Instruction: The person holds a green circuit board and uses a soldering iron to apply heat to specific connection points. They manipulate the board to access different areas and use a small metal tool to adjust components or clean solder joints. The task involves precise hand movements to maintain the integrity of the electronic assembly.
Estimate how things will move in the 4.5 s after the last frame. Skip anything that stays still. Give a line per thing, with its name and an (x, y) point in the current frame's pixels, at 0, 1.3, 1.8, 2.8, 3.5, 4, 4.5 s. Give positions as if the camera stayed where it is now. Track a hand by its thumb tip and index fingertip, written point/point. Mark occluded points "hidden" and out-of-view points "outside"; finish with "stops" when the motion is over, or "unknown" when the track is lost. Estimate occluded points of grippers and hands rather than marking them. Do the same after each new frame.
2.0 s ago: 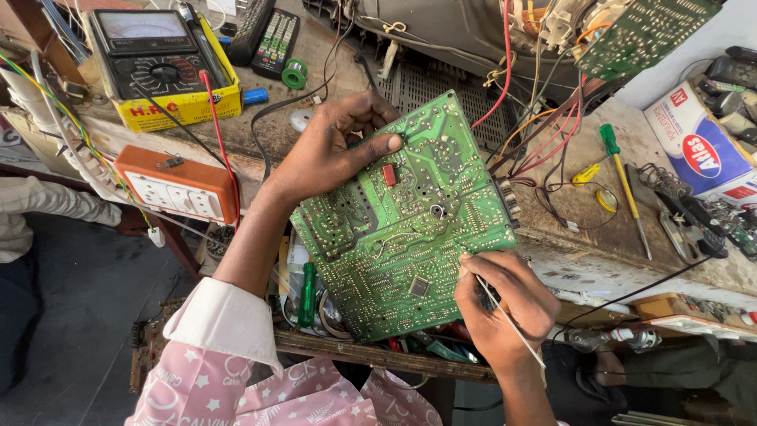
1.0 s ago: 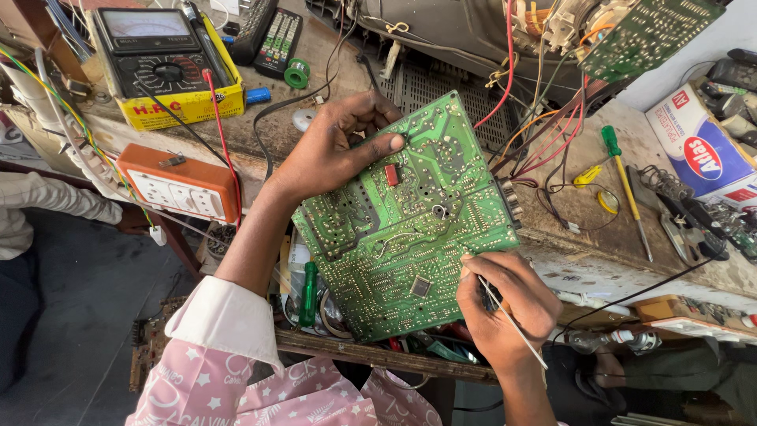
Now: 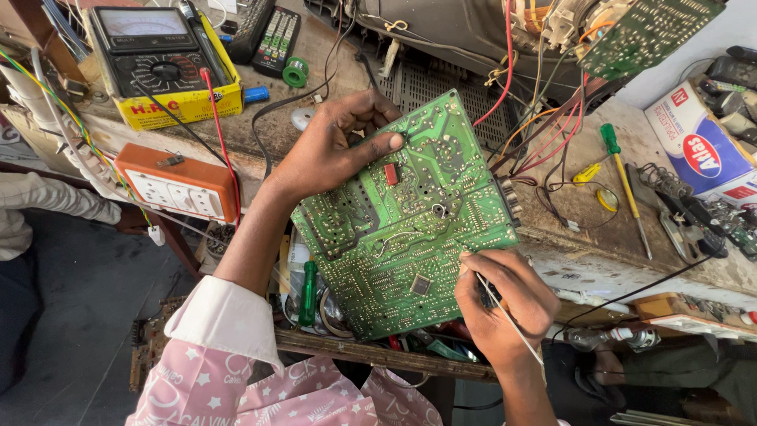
metal tweezers: (500, 306) (512, 305) (512, 302) (515, 294) stops
right hand: (467, 264)/(469, 253) (476, 259)/(481, 248) (478, 258)/(482, 245) (486, 251)/(491, 237) (485, 256)/(490, 248) stops

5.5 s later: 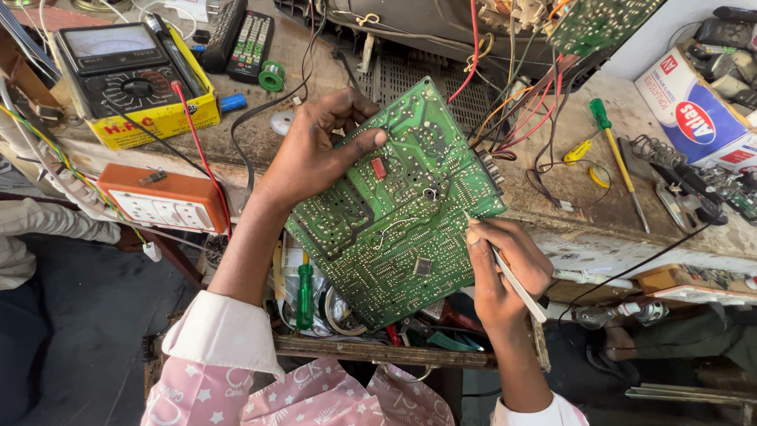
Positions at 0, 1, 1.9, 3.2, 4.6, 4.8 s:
metal tweezers: (505, 269) (511, 260) (513, 261) (513, 262) (517, 251) (516, 255)

